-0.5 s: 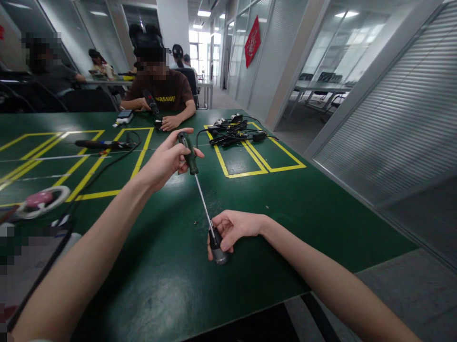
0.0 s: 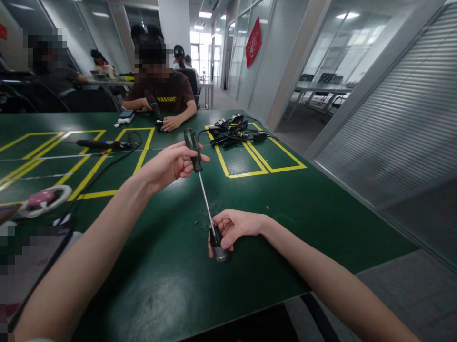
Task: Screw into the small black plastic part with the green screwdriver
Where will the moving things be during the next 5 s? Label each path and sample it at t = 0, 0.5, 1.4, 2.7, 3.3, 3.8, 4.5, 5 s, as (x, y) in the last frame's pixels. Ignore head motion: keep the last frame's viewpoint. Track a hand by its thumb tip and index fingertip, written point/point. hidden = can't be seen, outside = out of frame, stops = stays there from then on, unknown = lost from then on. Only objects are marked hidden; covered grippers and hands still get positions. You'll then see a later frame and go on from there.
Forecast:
green-handled screwdriver: (196, 163) (190, 156) (196, 147) (205, 151) (205, 152) (210, 152) (194, 165) (201, 162)
small black plastic part: (217, 243) (218, 229) (213, 213) (214, 203) (214, 204) (215, 206) (214, 214) (210, 213)
left hand: (201, 155)/(201, 148) (200, 156)/(193, 145) (205, 151)/(203, 131) (212, 167)/(215, 161) (207, 164)/(213, 162) (210, 158)/(214, 158) (203, 189)/(203, 173) (201, 198)/(198, 171)
right hand: (223, 253)/(208, 242) (221, 237)/(208, 228) (207, 226)/(211, 214) (212, 212)/(207, 205) (212, 212)/(208, 205) (212, 214)/(209, 206) (211, 221)/(207, 211) (208, 222)/(204, 212)

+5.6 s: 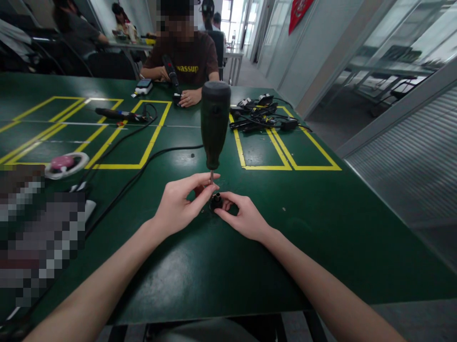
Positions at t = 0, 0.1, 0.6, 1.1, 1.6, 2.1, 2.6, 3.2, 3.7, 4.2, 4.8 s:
green-handled screwdriver: (214, 145) (216, 145) (212, 143) (220, 144) (221, 140) (216, 136) (215, 137) (211, 138) (208, 139) (209, 141) (210, 137)
left hand: (216, 187)/(218, 179) (217, 187)/(218, 179) (213, 188)/(219, 184) (215, 188)/(221, 188) (217, 188)/(218, 184) (213, 182)/(218, 178) (215, 184)/(215, 181) (217, 187)/(215, 179) (219, 189)/(211, 187) (218, 190)/(211, 188) (223, 185)/(217, 179)
right hand: (216, 210)/(211, 200) (216, 210)/(212, 200) (216, 210)/(212, 200) (221, 207)/(215, 191) (218, 194)/(214, 196) (217, 195)/(213, 198) (217, 195)/(214, 199) (218, 197)/(215, 200) (219, 197)/(215, 200) (211, 207)/(213, 197) (210, 207)/(215, 201)

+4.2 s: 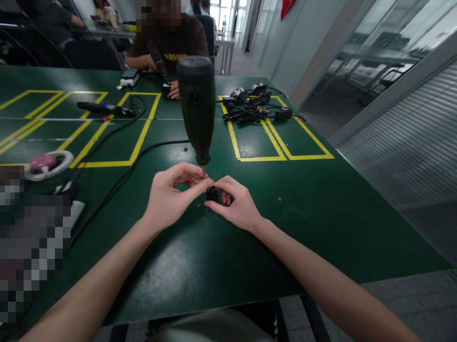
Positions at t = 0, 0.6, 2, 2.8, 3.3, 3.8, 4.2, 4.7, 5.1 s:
green-handled screwdriver: (200, 133) (201, 129) (202, 131) (206, 132) (211, 130) (212, 129) (208, 128) (209, 129) (208, 139)
left hand: (212, 184)/(204, 182) (217, 179)/(210, 173) (220, 168)/(216, 160) (219, 172)/(215, 162) (216, 163)/(211, 153) (217, 164)/(206, 148) (216, 168)/(204, 149) (215, 168)/(207, 147) (216, 173)/(212, 153)

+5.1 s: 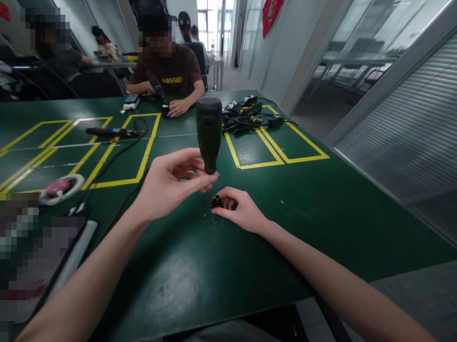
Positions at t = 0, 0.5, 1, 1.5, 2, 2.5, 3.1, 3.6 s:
green-handled screwdriver: (209, 153) (209, 158) (205, 153) (209, 145) (206, 145) (209, 142) (194, 137) (226, 140)
left hand: (219, 182)/(214, 165) (221, 187)/(210, 172) (222, 182)/(209, 150) (222, 170)/(199, 142) (225, 180)/(198, 76) (227, 148)/(204, 93) (215, 112)/(212, 94) (228, 76)/(253, 122)

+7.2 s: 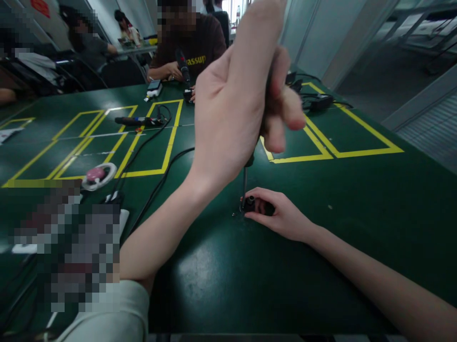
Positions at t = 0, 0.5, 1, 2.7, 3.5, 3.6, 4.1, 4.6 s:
green-handled screwdriver: (253, 143) (273, 121) (292, 133) (278, 130) (304, 130) (292, 132) (265, 143) (253, 130)
small black plastic part: (251, 204) (262, 209) (247, 203) (248, 203) (247, 202) stops
right hand: (243, 215)/(242, 205) (241, 214)/(243, 210) (240, 214)/(239, 205) (241, 212)/(236, 203) (241, 214)/(237, 202) (241, 214)/(238, 201) (239, 217)/(232, 194) (240, 217)/(233, 197)

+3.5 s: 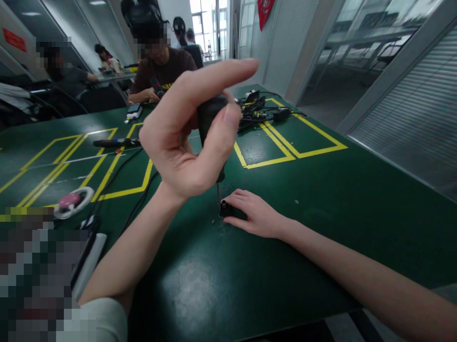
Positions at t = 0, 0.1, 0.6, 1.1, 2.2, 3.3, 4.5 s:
green-handled screwdriver: (216, 144) (213, 146) (199, 155) (193, 147) (204, 155) (204, 151) (208, 150)
left hand: (233, 138)/(273, 75) (230, 123)/(262, 81) (182, 90)/(216, 122) (176, 45)/(195, 127) (218, 68)/(214, 109) (209, 51)/(219, 129) (224, 44)/(217, 127)

